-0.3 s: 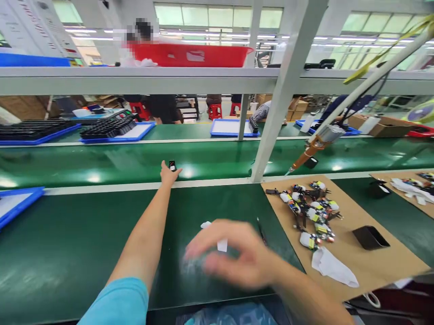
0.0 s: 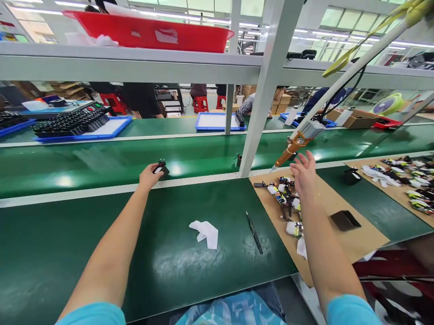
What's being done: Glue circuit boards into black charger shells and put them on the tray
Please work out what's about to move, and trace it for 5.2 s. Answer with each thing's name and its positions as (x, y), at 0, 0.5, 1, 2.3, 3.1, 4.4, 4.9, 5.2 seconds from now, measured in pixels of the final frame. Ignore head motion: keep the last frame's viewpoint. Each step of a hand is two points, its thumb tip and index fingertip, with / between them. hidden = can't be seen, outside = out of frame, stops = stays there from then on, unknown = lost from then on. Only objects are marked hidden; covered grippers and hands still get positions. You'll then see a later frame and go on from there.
gold glue dispenser: (292, 149) (281, 162) (233, 166) (224, 169) (220, 174) (235, 161) stops
black charger shell with circuit board: (162, 169) (191, 210) (196, 209) (190, 208) (199, 210) hidden (188, 207) (190, 206)
left hand: (163, 174)/(159, 165) (194, 219)/(196, 193) (200, 218)/(199, 203) (196, 214)/(194, 202) (205, 218)/(202, 202) (191, 204)/(196, 194) (195, 205)/(196, 201) (195, 204)/(199, 199)
right hand: (292, 163)/(305, 150) (265, 172)/(271, 163) (225, 169)/(225, 162) (237, 174)/(222, 166) (237, 180)/(218, 169) (244, 166)/(231, 157) stops

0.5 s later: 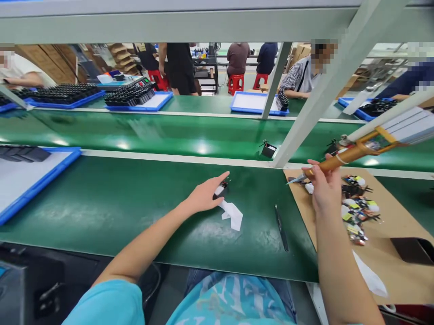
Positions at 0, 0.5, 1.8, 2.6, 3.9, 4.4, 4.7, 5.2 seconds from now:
gold glue dispenser: (346, 156) (291, 148) (278, 150) (276, 155) (290, 144) stops
black charger shell with circuit board: (220, 189) (224, 189) (220, 187) (231, 191) hidden (218, 185) stops
left hand: (221, 198)/(227, 174) (227, 198)/(227, 184) (225, 193)/(224, 182) (234, 200)/(233, 184) (220, 183)/(226, 174) (224, 185)/(225, 181) (224, 184)/(228, 180) (221, 182)/(222, 170)
right hand: (314, 166)/(324, 157) (271, 153)/(270, 145) (289, 161)/(268, 149) (290, 167)/(264, 151) (296, 153)/(278, 140) stops

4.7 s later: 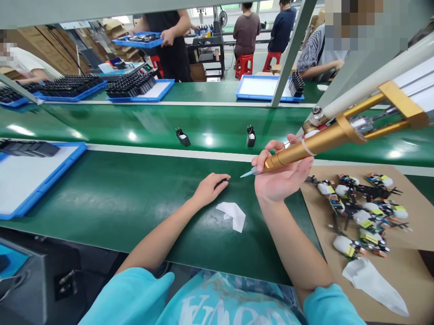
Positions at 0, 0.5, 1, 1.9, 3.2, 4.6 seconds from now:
black charger shell with circuit board: (220, 183) (219, 184) (206, 174) (200, 174) stops
black charger shell with circuit board: (184, 138) (184, 138) (184, 138) (180, 128) hidden (211, 185)
black charger shell with circuit board: (251, 137) (251, 137) (251, 137) (251, 137) hidden (250, 171)
left hand: (226, 182)/(230, 178) (222, 181)/(224, 167) (208, 171)/(208, 157) (194, 139)/(185, 126) unknown
right hand: (311, 156)/(290, 138) (312, 156)/(290, 138) (313, 156)/(291, 138) (320, 154)/(295, 135) (312, 157)/(295, 142) (303, 161)/(281, 148)

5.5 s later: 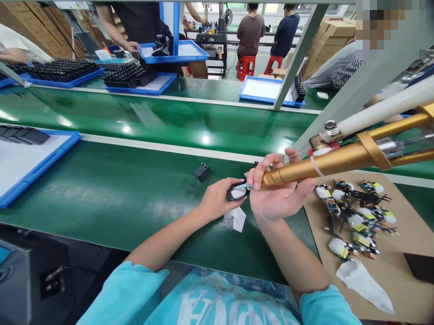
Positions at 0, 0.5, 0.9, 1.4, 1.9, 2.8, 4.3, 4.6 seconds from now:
gold glue dispenser: (315, 167) (315, 168) (316, 160) (315, 159) (315, 158) (317, 155) (321, 147) (315, 155)
black charger shell with circuit board: (237, 191) (237, 191) (225, 183) (227, 180) (220, 178) (208, 173) (194, 167) (194, 167)
black charger shell with circuit board: hidden hidden hidden hidden hidden (289, 144) (255, 147) (236, 185)
left hand: (243, 198)/(242, 183) (243, 198)/(240, 184) (229, 192)/(228, 182) (235, 182)/(237, 175) (230, 185)/(238, 174) (228, 181)/(229, 175) (250, 162)/(242, 139) (230, 192)/(232, 168)
right hand: (316, 177)/(288, 154) (320, 181)/(288, 153) (325, 172)/(295, 145) (322, 169)/(296, 145) (321, 167)/(297, 144) (323, 163)/(301, 143) (334, 158)/(311, 144) (319, 162)/(305, 145)

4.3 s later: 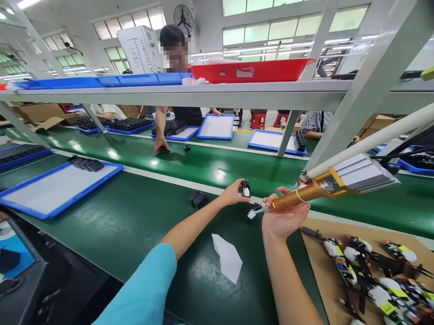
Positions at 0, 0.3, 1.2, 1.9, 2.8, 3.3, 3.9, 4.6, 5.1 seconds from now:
gold glue dispenser: (300, 195) (290, 201) (287, 204) (285, 206) (284, 208) (292, 200) (290, 201) (293, 198) (293, 198)
black charger shell with circuit board: (245, 190) (225, 219) (217, 216) (215, 216) (222, 221) (220, 215) (222, 215) (226, 216) (226, 217)
left hand: (251, 203)/(245, 180) (229, 232)/(234, 207) (230, 228)/(228, 213) (231, 230)/(228, 215) (237, 234)/(233, 218) (229, 223)/(229, 210) (228, 216)/(236, 205) (232, 219)/(234, 215) (232, 222)/(235, 219)
right hand: (310, 206)/(293, 192) (291, 207)/(284, 192) (283, 211)/(269, 195) (285, 213)/(269, 196) (286, 218)/(270, 194) (296, 209)/(282, 189) (293, 208)/(280, 189) (295, 206)/(283, 189) (295, 206)/(284, 190)

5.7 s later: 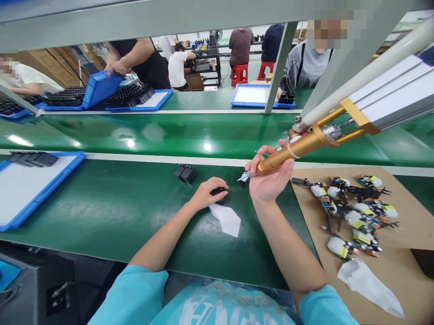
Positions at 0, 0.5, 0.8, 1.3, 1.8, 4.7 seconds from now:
black charger shell with circuit board: (181, 172) (181, 172) (181, 172) (182, 171) (184, 170) (191, 173)
black charger shell with circuit board: (218, 190) (217, 192) (216, 196) (204, 184) (194, 173) (201, 177)
left hand: (226, 193)/(228, 189) (223, 193)/(229, 188) (226, 201)/(229, 191) (207, 174)/(201, 162) (198, 173)/(184, 158) (209, 182)/(195, 159)
right hand: (292, 159)/(280, 143) (292, 158)/(281, 143) (293, 158)/(282, 143) (294, 158)/(280, 143) (295, 158)/(280, 144) (303, 157)/(289, 149)

